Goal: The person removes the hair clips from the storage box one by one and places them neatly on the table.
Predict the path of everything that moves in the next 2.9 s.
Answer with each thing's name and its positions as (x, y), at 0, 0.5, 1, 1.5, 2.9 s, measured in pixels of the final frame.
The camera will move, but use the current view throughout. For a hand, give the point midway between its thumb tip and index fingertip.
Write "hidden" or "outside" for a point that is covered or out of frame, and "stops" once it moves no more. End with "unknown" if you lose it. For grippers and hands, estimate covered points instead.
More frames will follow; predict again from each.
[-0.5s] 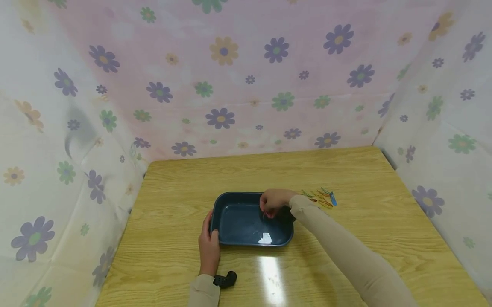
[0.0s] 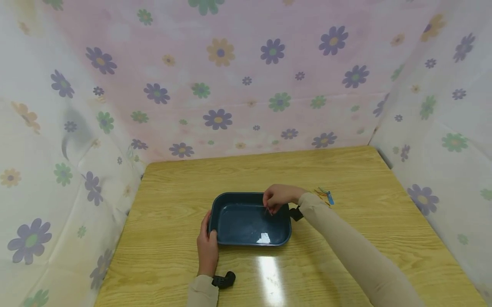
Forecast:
pink hair clip: (268, 210) (279, 203) (298, 204) (314, 207) (317, 208)
right hand: (271, 207) (283, 200) (300, 200) (318, 204) (328, 204)

